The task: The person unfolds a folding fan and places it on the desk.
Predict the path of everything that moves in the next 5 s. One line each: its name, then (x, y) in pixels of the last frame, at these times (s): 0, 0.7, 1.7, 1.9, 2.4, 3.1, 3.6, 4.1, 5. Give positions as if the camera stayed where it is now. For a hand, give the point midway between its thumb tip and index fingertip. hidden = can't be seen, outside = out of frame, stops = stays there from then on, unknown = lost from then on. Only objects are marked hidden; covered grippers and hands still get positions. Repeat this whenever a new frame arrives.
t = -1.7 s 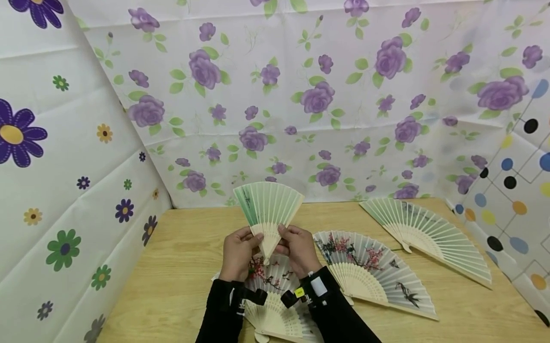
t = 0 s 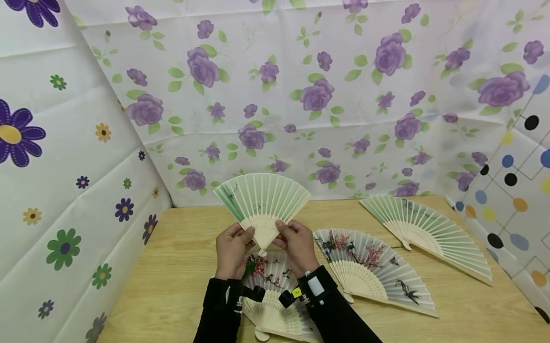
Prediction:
light green folding fan: (263, 207) (263, 204) (263, 201) (263, 200) (263, 198) (262, 196) (262, 193) stops
right hand: (277, 226) (280, 225) (280, 222) (279, 220) (280, 217) (280, 219) (284, 219) (288, 218) (282, 214)

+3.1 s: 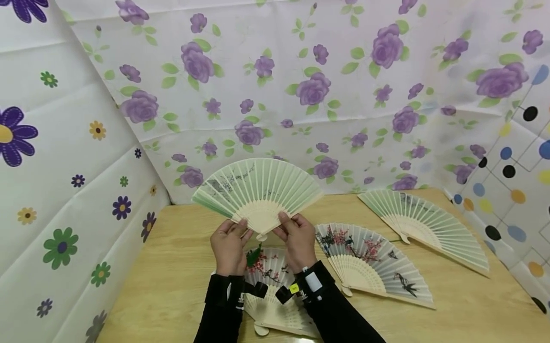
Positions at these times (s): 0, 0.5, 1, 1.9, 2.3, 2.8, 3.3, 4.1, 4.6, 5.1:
light green folding fan: (260, 192) (259, 190) (261, 187) (257, 186) (261, 185) (259, 183) (257, 185) (194, 226) (193, 236) (195, 237)
left hand: (243, 218) (242, 218) (244, 218) (241, 215) (243, 215) (241, 216) (236, 221) (181, 252) (180, 261) (179, 270)
right hand: (278, 216) (282, 215) (286, 214) (280, 210) (285, 210) (284, 210) (282, 210) (228, 219) stops

